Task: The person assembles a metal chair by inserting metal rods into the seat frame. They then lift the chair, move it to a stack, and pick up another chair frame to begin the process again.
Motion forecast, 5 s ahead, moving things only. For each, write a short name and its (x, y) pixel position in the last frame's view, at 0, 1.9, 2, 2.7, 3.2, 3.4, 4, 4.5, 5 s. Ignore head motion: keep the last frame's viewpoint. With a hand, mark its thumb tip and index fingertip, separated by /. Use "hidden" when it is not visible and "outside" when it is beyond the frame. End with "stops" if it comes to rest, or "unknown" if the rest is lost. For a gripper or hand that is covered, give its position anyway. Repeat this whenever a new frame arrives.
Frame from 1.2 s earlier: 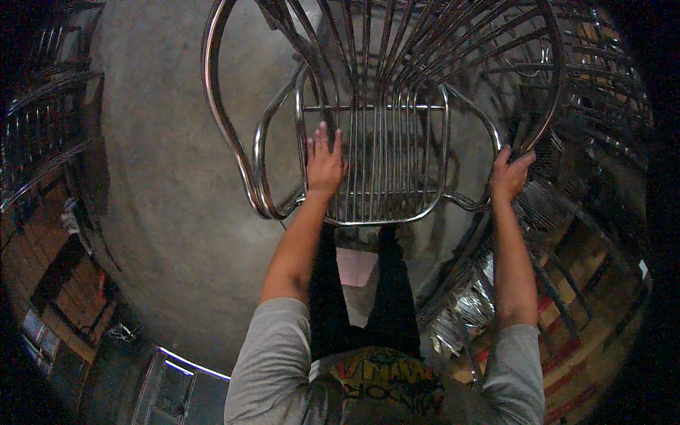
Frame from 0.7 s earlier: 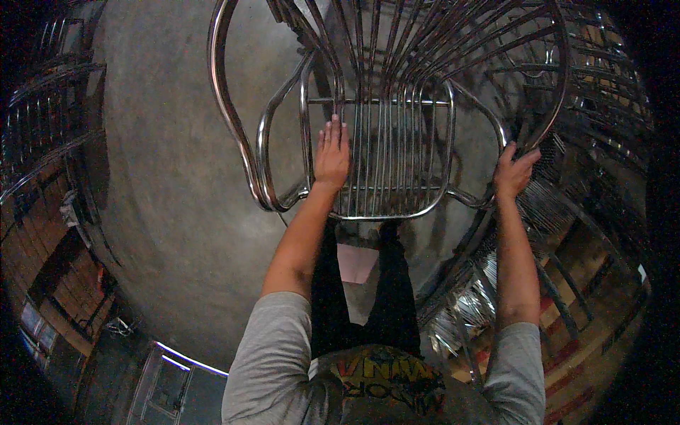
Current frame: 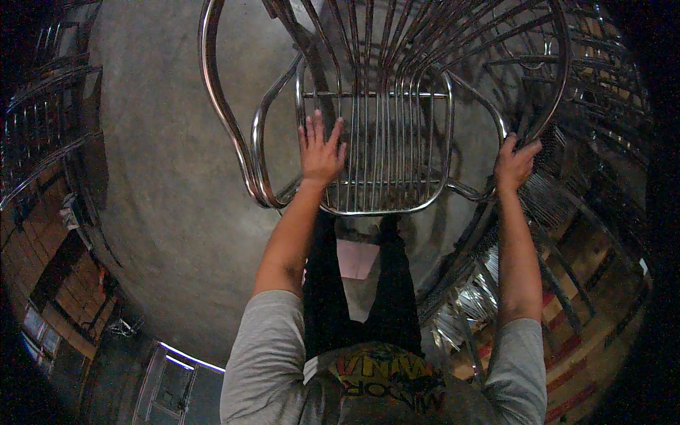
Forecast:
steel chair with fan-shaped rod back: (380, 90) (366, 91) (365, 91) (366, 85) (367, 83) (366, 84) (320, 98) (326, 113) (314, 134)
bent thin metal rod: (316, 90) (316, 94) (315, 94) (317, 85) (301, 87) stops
left hand: (341, 144)/(337, 117) (322, 158)/(311, 148) (322, 158)/(312, 148) (328, 155)/(311, 137) (249, 157)/(247, 157) (236, 152)/(248, 161) (190, 230)/(204, 229) (294, 282)/(301, 271) (316, 276)/(323, 265)
right hand: (512, 133)/(533, 139) (416, 147)/(443, 141) (416, 147)/(442, 141) (415, 140)/(447, 132) (494, 143)/(495, 141) (499, 149)/(495, 149) (517, 91)/(504, 96) (515, 63)/(501, 69) (432, 39)/(436, 48)

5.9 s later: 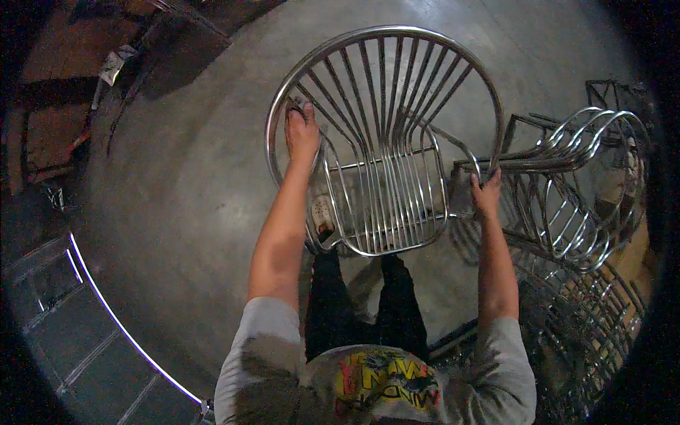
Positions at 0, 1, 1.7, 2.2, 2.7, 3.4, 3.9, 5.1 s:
steel chair with fan-shaped rod back: (384, 152) (386, 178) (386, 177) (388, 172) stops
bent thin metal rod: (330, 149) (344, 167) (325, 223) (366, 272) (433, 293) (364, 227) (354, 221) (359, 181)
left hand: (309, 104)/(298, 104) (275, 138)/(284, 144) (270, 125)/(265, 128) (303, 183)/(303, 186) (405, 303)/(397, 286) (346, 193)/(347, 197) (337, 188)/(336, 189) (281, 192)/(271, 193)
right hand: (472, 173)/(499, 166) (477, 207)/(511, 190) (471, 203)/(508, 189) (505, 303)/(490, 294) (490, 271)/(483, 270) (387, 312)/(386, 309) (381, 299)/(383, 298) (376, 256)/(382, 252)

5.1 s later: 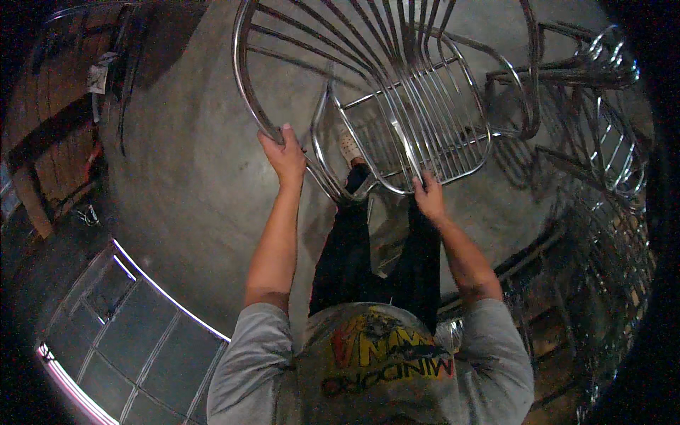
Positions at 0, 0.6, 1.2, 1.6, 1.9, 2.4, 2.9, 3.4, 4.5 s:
steel chair with fan-shaped rod back: (402, 76) (392, 81) (382, 83) (382, 82) (384, 84) (391, 80) (398, 78) (406, 47) (406, 42)
bent thin metal rod: (377, 93) (372, 95) (365, 97) (367, 97) (365, 99) (369, 91) (360, 94) (360, 47) (360, 47)
left hand: (288, 124)/(278, 128) (291, 126)/(283, 132) (296, 128)/(286, 133) (296, 129)/(287, 135) (296, 129)/(287, 133) (296, 132)/(288, 134) (294, 133)/(287, 136) (301, 60)/(271, 55) (310, 112)/(285, 114)
right hand: (413, 176)/(418, 170) (383, 162)/(392, 160) (389, 147)/(397, 147) (392, 146)/(399, 144) (391, 153)/(397, 149) (393, 137)/(396, 134) (382, 138)/(394, 125) (469, 100)/(492, 87) (529, 86)/(546, 87)

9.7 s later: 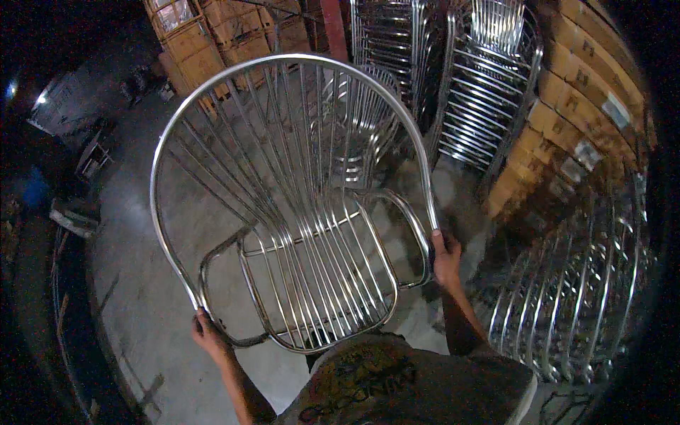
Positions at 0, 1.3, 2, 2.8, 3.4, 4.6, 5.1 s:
steel chair with fan-shaped rod back: (303, 225) (305, 27) (341, 72) (352, 84) hidden hidden hidden
left hand: (197, 312)/(208, 319) (257, 11)/(257, 15) (297, 71)/(298, 71) (319, 100)/(323, 99) (366, 213)/(368, 210) (472, 385)/(472, 378) outside
right hand: (435, 233)/(437, 231) (401, 33)/(402, 39) (394, 95)/(395, 100) (327, 194)/(330, 201) (309, 263)/(308, 265) outside outside

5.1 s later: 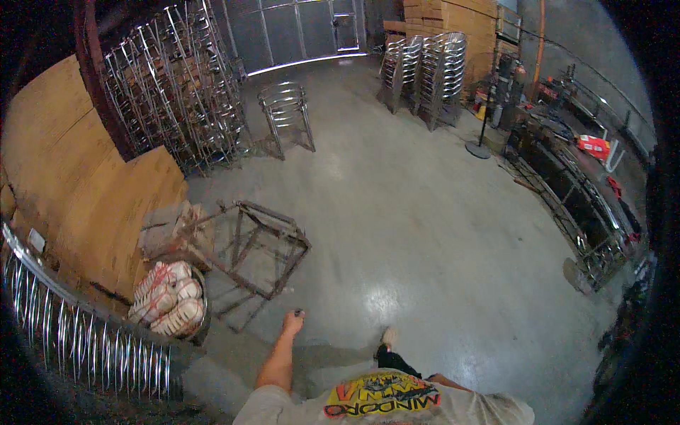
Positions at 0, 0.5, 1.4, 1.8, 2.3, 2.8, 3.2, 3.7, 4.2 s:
bare tubular steel chair frame: (285, 106) (285, 106) (285, 106) (285, 106) (285, 106) (286, 108) (289, 117) (286, 86) (284, 75)
left hand: (303, 314)/(297, 315) (326, 292)/(323, 297) (319, 166)/(317, 169) (323, 126)/(322, 130) (311, 94)/(313, 98) (306, 96)/(309, 96) (309, 96)/(307, 101) (308, 63)/(309, 66) (310, 53)/(312, 56)
right hand: (420, 377)/(422, 380) (409, 227)/(411, 232) (379, 148)/(380, 149) (365, 116)/(367, 120) (360, 108)/(362, 110) (297, 95)/(294, 96) (264, 110)/(256, 111) (256, 78)/(252, 82) (251, 64)/(248, 67)

